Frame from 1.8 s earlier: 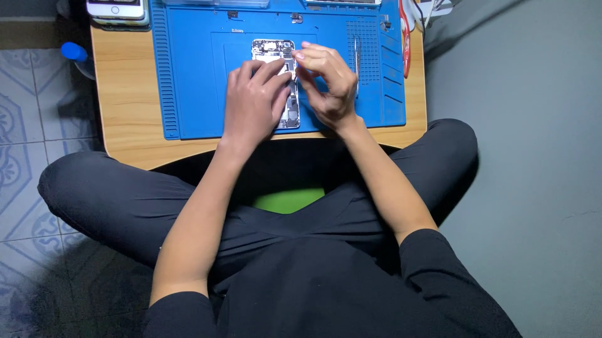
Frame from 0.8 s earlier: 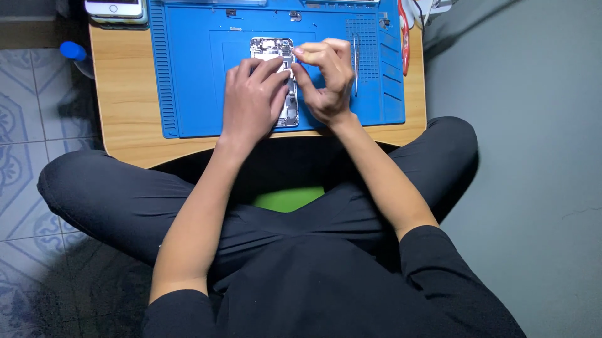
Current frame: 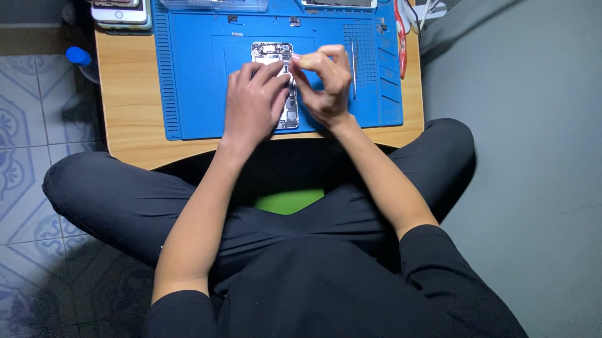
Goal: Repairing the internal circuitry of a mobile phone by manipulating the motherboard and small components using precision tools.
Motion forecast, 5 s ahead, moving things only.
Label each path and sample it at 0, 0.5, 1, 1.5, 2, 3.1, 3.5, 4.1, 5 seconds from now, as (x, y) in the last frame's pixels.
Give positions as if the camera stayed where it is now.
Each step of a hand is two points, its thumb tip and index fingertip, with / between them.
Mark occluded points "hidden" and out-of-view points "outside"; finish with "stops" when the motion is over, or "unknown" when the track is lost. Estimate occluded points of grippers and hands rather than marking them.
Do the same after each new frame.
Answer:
metal curved tweezers: (354, 69) (354, 69) (354, 69) (354, 69) (354, 69) (354, 69) (354, 69) (361, 39) (302, 47)
small blue screwdriver: (293, 62) (295, 66) (293, 65) (295, 63) (323, 20) outside stops
left hand: (285, 89)/(288, 74) (287, 89)/(289, 73) (286, 90)/(289, 73) (283, 87)/(282, 74) (282, 87)/(282, 75) (285, 86)/(283, 73) (266, 87)/(253, 71) (253, 82)/(258, 69) (281, 124)/(286, 91)
right hand: (291, 63)/(296, 61) (291, 66)/(301, 68) (289, 67)/(297, 68) (293, 65)/(300, 56) (311, 19)/(315, 16) outside (354, 47)/(361, 47) (351, 34)/(349, 37) (304, 54)/(288, 43)

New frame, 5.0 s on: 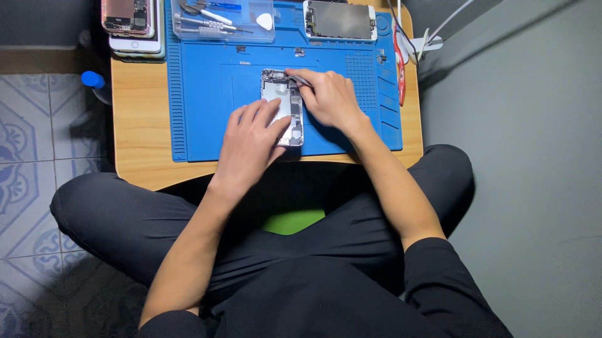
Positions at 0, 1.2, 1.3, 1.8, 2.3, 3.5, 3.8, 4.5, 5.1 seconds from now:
opened phone chassis: (281, 106) (254, 88) (251, 83) (251, 80) (243, 72) (251, 70) stops
metal curved tweezers: (302, 81) (297, 115) (297, 118) (331, 84) (323, 90) (293, 105) (293, 105) (295, 111) (293, 114)
left hand: (281, 149)/(286, 119) (284, 107)/(235, 67) (275, 104)/(236, 66) (250, 98)/(246, 77) (252, 95)/(241, 84) (264, 99)/(249, 71) (265, 103)/(233, 62) stops
right hand: (304, 85)/(289, 75) (273, 126)/(270, 115) (281, 125)/(277, 102) (315, 98)/(313, 81) (312, 89)/(308, 95) (278, 108)/(277, 107) (279, 108)/(278, 105) (280, 111)/(278, 108) (279, 114)/(275, 111)

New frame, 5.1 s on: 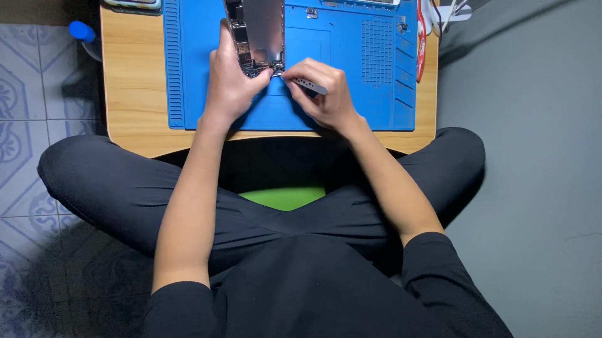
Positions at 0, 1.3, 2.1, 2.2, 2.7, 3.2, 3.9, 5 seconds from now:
opened phone chassis: (256, 30) (205, 18) (212, 17) (204, 16) (215, 16) (251, 20) stops
metal curved tweezers: (303, 82) (307, 35) (293, 24) (294, 24) (332, 64) (335, 67) (323, 70) (333, 72)
left hand: (274, 65)/(244, 15) (234, 52)/(173, 15) (241, 54)/(182, 9) (233, 51)/(180, 8) (239, 56)/(189, 12) (274, 59)/(221, 11) (277, 59)/(239, 15) (275, 60)/(247, 17)
right hand: (287, 81)/(283, 77) (290, 37)/(289, 32) (277, 23)/(277, 24) (278, 23)/(277, 23) (317, 62)/(316, 61) (320, 66)/(319, 65) (309, 67)/(310, 63) (320, 72)/(318, 69)

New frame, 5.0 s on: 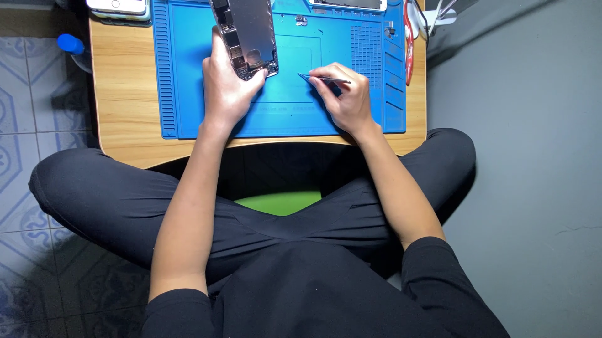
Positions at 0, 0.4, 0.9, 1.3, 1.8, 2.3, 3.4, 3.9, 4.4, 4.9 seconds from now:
metal curved tweezers: (325, 79) (325, 78) (307, 84) (298, 84) (298, 85) (298, 80) (296, 87) (296, 87) (297, 87) (306, 81)
left hand: (267, 68)/(238, 28) (267, 68)/(236, 26) (269, 68)/(224, 18) (269, 68)/(232, 20) (269, 68)/(233, 21) (268, 67)/(236, 23) (268, 67)/(235, 22) (268, 68)/(235, 24) stops
right hand: (311, 78)/(310, 76) (311, 78)/(310, 76) (293, 86)/(292, 82) (281, 84)/(281, 80) (281, 84)/(281, 81) (282, 81)/(284, 78) (283, 85)/(279, 82) (283, 84)/(279, 83) (284, 84)/(279, 82) (291, 79)/(288, 76)

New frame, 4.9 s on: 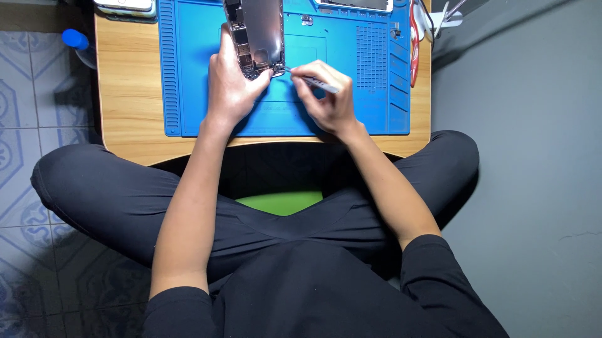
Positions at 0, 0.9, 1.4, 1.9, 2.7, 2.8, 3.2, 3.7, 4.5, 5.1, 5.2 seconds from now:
opened phone chassis: (256, 32) (263, 29) (274, 36) (280, 43) (270, 34) (269, 33) (262, 30) stops
metal curved tweezers: (311, 80) (376, 81) hidden hidden (364, 80) stops
small blue screwdriver: hidden hidden hidden outside (278, 17) (286, 26) (321, 67) (323, 69) (297, 56) stops
left hand: (274, 66)/(244, 23) (273, 69)/(245, 29) (276, 73)/(247, 28) (278, 76)/(250, 30) (277, 74)/(254, 39) (278, 73)/(250, 35) (278, 73)/(247, 35) (278, 72)/(251, 43) (278, 72)/(252, 39) (278, 72)/(250, 36) (278, 71)/(249, 33)
right hand: (296, 77)/(293, 74) (368, 91)/(374, 65) (364, 75)/(368, 52) outside (337, 3)/(338, 3) (340, 29)/(341, 30) (315, 61)/(319, 59) (316, 79)/(328, 55) (287, 66)/(308, 46) stops

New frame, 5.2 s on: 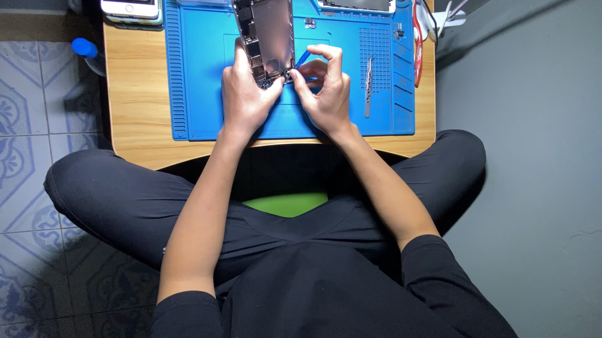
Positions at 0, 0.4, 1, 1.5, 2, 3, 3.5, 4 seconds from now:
opened phone chassis: (266, 38) (266, 39) (266, 40) (267, 40) (267, 41) (282, 46) stops
small blue screwdriver: (301, 61) (301, 61) (300, 62) (335, 78) (325, 51) outside outside outside
right hand: (291, 72)/(310, 50) (290, 72)/(309, 50) (291, 72)/(310, 52) (318, 80)/(332, 77) (327, 94)/(318, 83) outside outside outside

